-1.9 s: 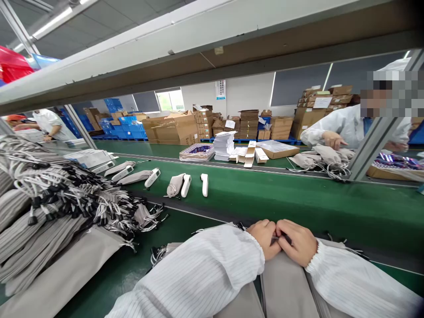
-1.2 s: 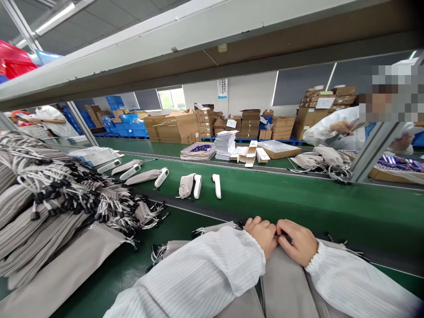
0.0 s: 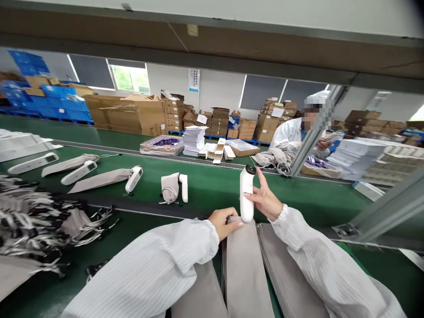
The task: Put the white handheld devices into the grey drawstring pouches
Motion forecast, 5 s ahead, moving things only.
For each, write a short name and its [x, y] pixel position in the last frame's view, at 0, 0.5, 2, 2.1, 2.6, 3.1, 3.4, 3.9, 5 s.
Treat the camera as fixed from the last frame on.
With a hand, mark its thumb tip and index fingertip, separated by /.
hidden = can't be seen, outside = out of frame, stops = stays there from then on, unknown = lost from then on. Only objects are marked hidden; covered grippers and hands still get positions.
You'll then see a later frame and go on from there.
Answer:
white handheld device: [184, 187] [184, 187] [184, 187] [184, 187] [184, 187] [244, 187] [255, 190] hidden hidden
grey drawstring pouch: [245, 269] [257, 269] [277, 265] [271, 222] [266, 196] [276, 198] stops
grey drawstring pouch: hidden hidden hidden [246, 278] [246, 278] [246, 278] [249, 275] [244, 258] [299, 181]
left hand: [243, 225]/[237, 225] [250, 222]/[239, 222] [247, 201]/[250, 208] [252, 217]/[251, 208] [234, 235]/[238, 239] [234, 245]/[232, 239] [240, 233]/[236, 233] [235, 202]/[232, 205] [238, 237]/[241, 226]
right hand: [248, 194]/[260, 170] [250, 199]/[262, 173] [250, 237]/[236, 212] [256, 194]/[252, 184] [269, 193]/[271, 182] [244, 191]/[243, 179] [257, 179]/[266, 158] [240, 190]/[237, 205] [295, 185]/[307, 179]

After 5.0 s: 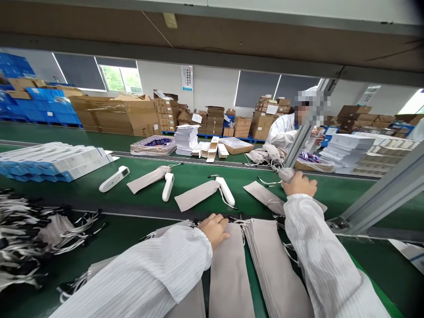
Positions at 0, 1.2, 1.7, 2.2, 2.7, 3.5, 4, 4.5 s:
white handheld device: [225, 191] [256, 173] hidden hidden hidden hidden hidden hidden
white handheld device: [168, 186] [168, 186] [168, 186] [168, 186] [168, 186] [237, 179] [227, 190] hidden
grey drawstring pouch: [289, 177] [343, 196] [343, 196] [343, 196] [343, 196] [343, 196] [343, 196] hidden
grey drawstring pouch: [229, 272] [239, 270] [225, 264] [245, 254] [289, 190] [306, 206] stops
grey drawstring pouch: hidden hidden hidden hidden [225, 258] [236, 271] [223, 260] [227, 272]
left hand: [229, 236]/[231, 225] [233, 218]/[231, 222] [222, 200]/[221, 204] [224, 193]/[226, 208] [220, 219]/[225, 212] [227, 219]/[222, 223] [225, 207]/[220, 211] [219, 202]/[216, 196]
right hand: [286, 181]/[297, 175] [247, 170]/[265, 149] [228, 182]/[225, 203] [240, 181]/[229, 186] [293, 176]/[301, 169] [237, 180]/[246, 165] [232, 177]/[226, 181] [226, 185]/[220, 192]

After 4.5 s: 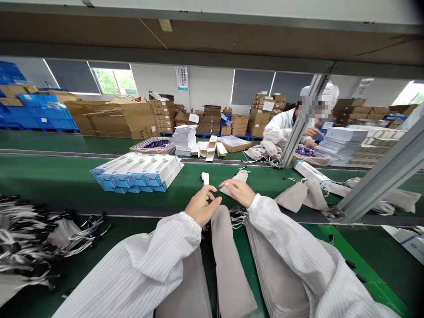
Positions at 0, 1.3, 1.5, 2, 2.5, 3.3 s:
white handheld device: [205, 180] [205, 180] [205, 180] [241, 180] [242, 165] [223, 187]
grey drawstring pouch: [230, 261] [230, 241] [263, 180] [293, 188] stops
grey drawstring pouch: hidden hidden [181, 252] [181, 252] [227, 252] [220, 231]
left hand: [219, 198]/[216, 193] [222, 202]/[225, 194] [194, 224]/[192, 192] [224, 243]/[221, 221] [207, 223]/[214, 221] [227, 207]/[222, 204]
right hand: [224, 182]/[220, 189] [202, 213]/[210, 196] [262, 161]/[276, 159] [242, 186]/[245, 177] [245, 171]/[250, 156] [231, 181]/[228, 171]

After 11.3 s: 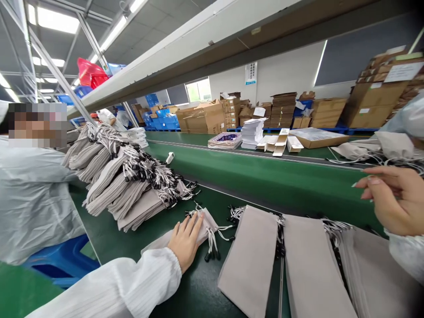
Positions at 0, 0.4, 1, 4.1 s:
bunch of small grey pouches: [185, 231] [195, 219] [192, 218] [213, 150]
left hand: [195, 237]/[202, 217] [199, 217]/[202, 198] [205, 218]/[211, 202] [211, 180]/[216, 138]

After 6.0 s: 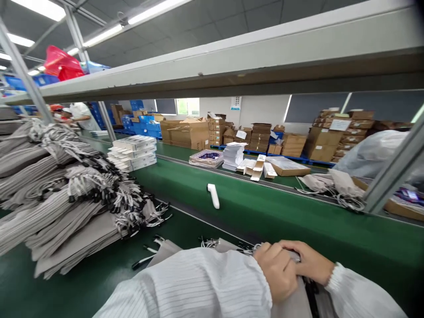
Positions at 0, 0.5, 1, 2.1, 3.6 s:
white handheld device: [213, 195] [213, 195] [243, 203] hidden hidden
grey drawstring pouch: [295, 300] hidden hidden [274, 268] [322, 238]
right hand: [289, 274]/[275, 260] [232, 205]/[231, 198] [247, 202]/[248, 191] [290, 227]/[282, 245] [293, 253]/[291, 255]

